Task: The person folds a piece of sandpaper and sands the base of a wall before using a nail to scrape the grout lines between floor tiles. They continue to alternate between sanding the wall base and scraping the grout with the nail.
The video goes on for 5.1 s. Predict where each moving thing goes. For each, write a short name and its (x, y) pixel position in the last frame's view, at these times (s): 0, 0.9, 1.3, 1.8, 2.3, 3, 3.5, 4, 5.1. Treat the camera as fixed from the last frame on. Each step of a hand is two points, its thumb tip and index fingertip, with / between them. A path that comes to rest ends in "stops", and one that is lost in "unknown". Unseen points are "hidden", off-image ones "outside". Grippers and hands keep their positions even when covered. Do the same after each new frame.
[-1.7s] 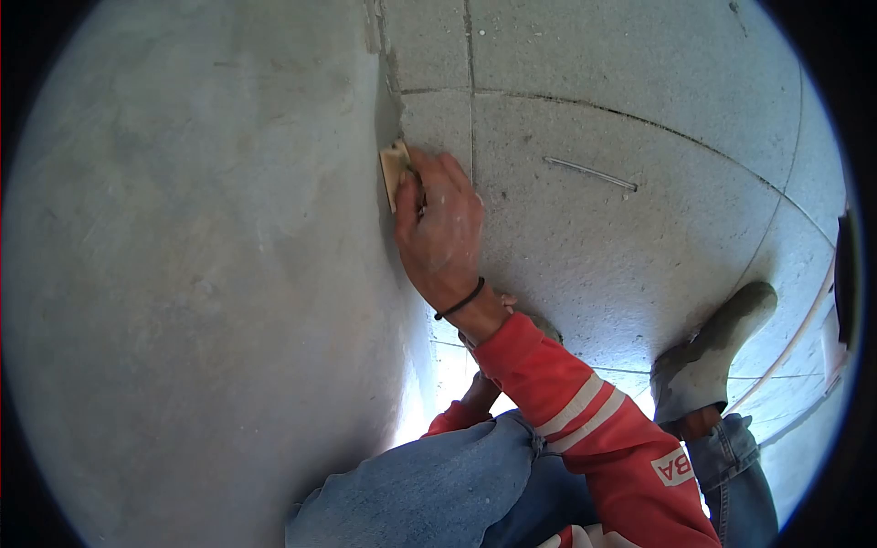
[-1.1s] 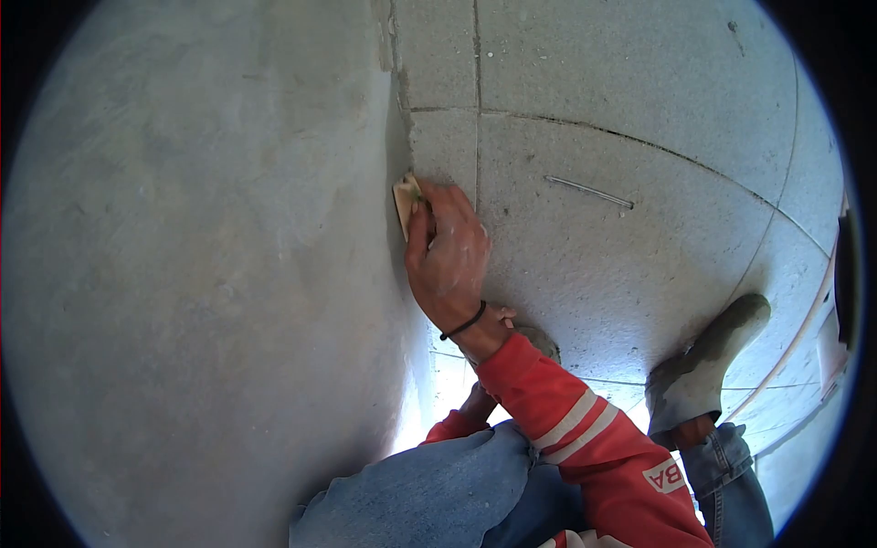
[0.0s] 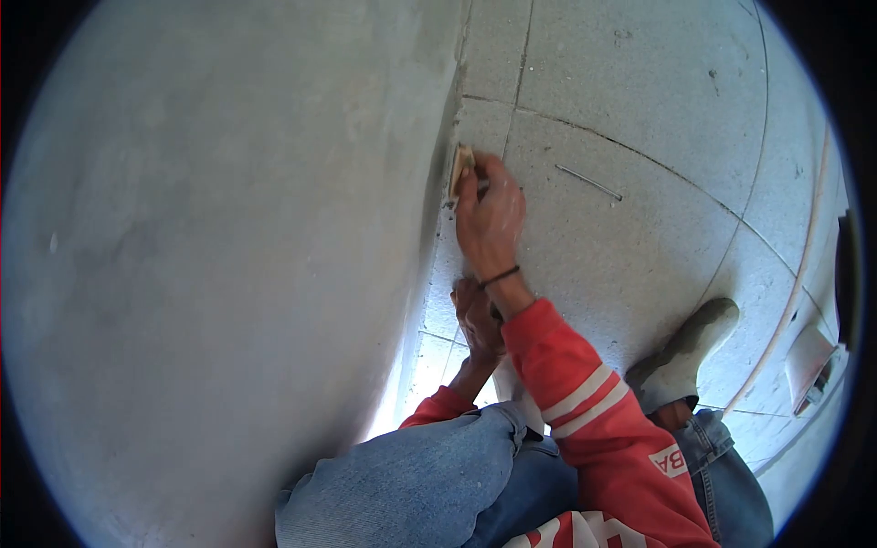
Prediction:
folded tan sandpaper: (460, 167) (434, 240) (434, 231) (432, 251) (468, 250) (457, 223) (446, 236) (439, 228) (434, 246)
left hand: (515, 302)/(495, 284) (503, 300)/(506, 292) (516, 302)/(502, 282) (514, 305)/(494, 284) (514, 300)/(503, 286) (527, 321)/(528, 311) (503, 314)/(493, 300) (508, 313)/(502, 297) (511, 316)/(507, 300)
right hand: (470, 174)/(472, 163) (446, 240)/(449, 237) (445, 232)/(450, 230) (445, 252)/(449, 254) (477, 251)/(477, 245) (472, 223)/(471, 213) (453, 241)/(458, 236) (447, 239)/(449, 225) (445, 251)/(447, 241)

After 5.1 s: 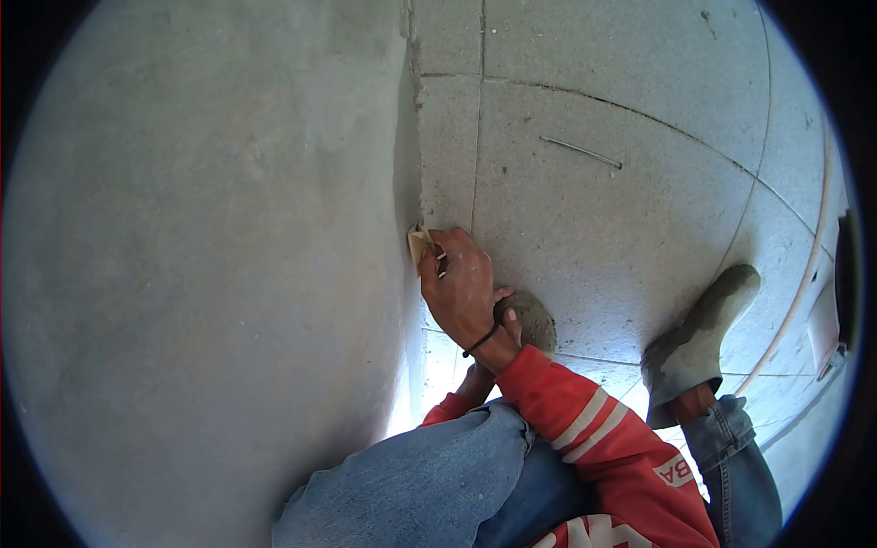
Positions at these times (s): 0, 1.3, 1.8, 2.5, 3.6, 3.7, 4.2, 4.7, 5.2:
folded tan sandpaper: (418, 245) (418, 265) (419, 270) (421, 197) (432, 104) (414, 107) (421, 98) (412, 105) (410, 112)
left hand: (513, 307)/(508, 289) (513, 307)/(498, 285) (517, 320)/(491, 292) (527, 318)/(503, 293) (512, 309)/(508, 293) (513, 309)/(504, 294) (512, 309)/(505, 296) (523, 313)/(504, 296) (528, 325)/(504, 297)
right hand: (431, 249)/(432, 237) (428, 268)/(430, 258) (428, 257)/(434, 251) (428, 209)/(435, 207) (442, 105)/(449, 105) (426, 107)/(432, 104) (432, 105)/(435, 96) (428, 111)/(431, 106) (423, 121)/(427, 114)

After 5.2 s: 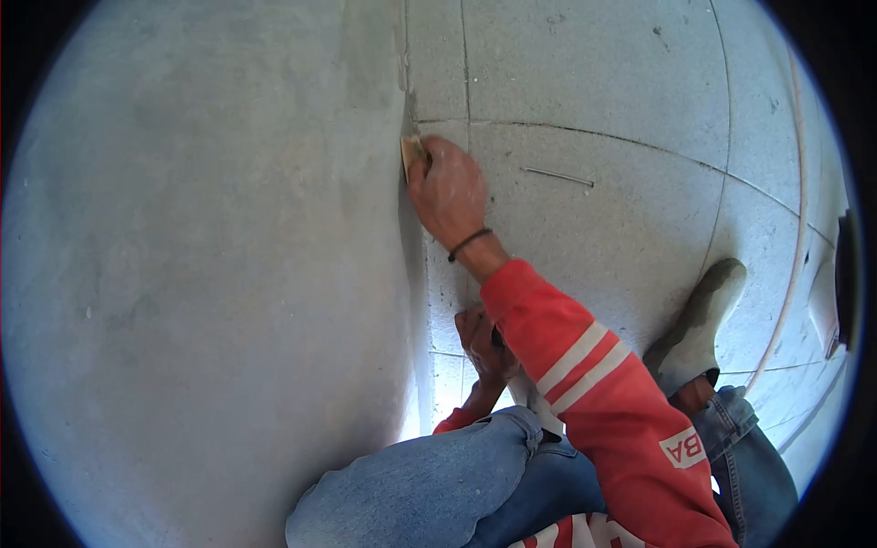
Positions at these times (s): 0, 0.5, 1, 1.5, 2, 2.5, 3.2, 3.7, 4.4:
folded tan sandpaper: (411, 153) (412, 162) (414, 176) (413, 166) (420, 196) (417, 176) (421, 272) (421, 286) (402, 204)
left hand: (524, 334)/(502, 313) (520, 325)/(502, 312) (517, 326)/(502, 314) (516, 322)/(502, 311) (520, 332)/(504, 316) (524, 325)/(503, 311) (520, 334)/(496, 314) (504, 336)/(483, 322) (509, 318)/(490, 305)
right hand: (422, 161)/(425, 154) (422, 166)/(427, 156) (423, 181)/(427, 173) (423, 169)/(426, 164) (429, 204)/(433, 200) (426, 179)/(432, 174) (427, 272)/(435, 268) (429, 277)/(433, 271) (417, 195)/(422, 188)

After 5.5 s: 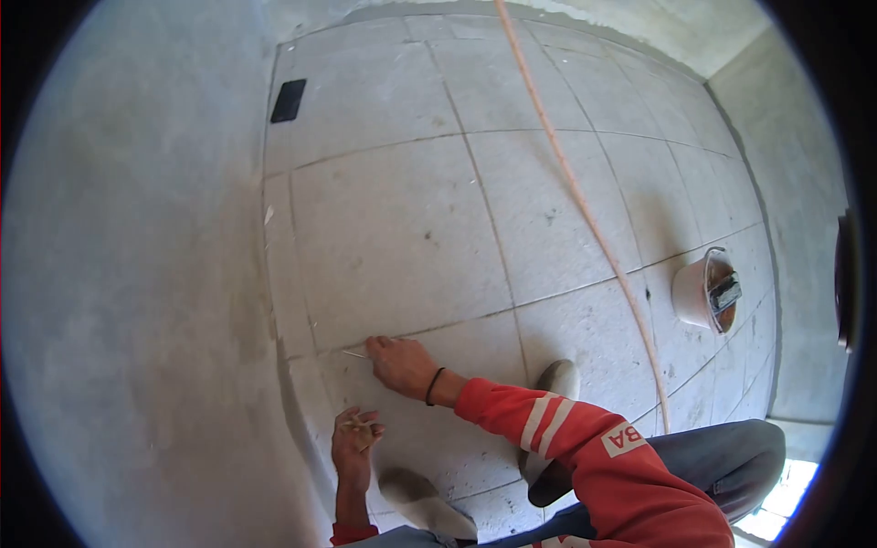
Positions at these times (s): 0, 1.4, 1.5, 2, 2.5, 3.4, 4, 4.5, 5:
folded tan sandpaper: (362, 429) (719, 22) outside outside outside (518, 16) (460, 4) (475, 4) (454, 4)
long metal nail: (356, 355) (707, 34) outside outside outside (506, 13) hidden hidden hidden
left hand: (356, 426)/(356, 407) (686, 8)/(689, 18) outside outside outside (520, 8)/(514, 6) (502, 51)/(484, 42) stops
right hand: (382, 360)/(377, 348) (722, 22)/(722, 24) outside outside outside (521, 16)/(522, 20) (461, 5)/(456, 5) (481, 6)/(473, 6) (459, 4)/(450, 5)

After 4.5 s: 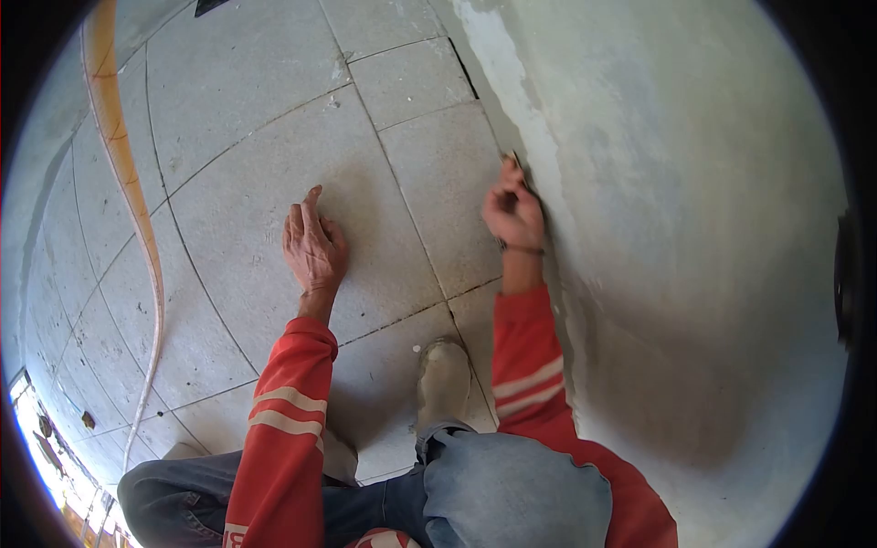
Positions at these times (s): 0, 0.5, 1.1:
folded tan sandpaper: (515, 163) (497, 118) (494, 115)
right hand: (515, 176)/(510, 158) (497, 127)/(491, 111) (496, 127)/(493, 111)

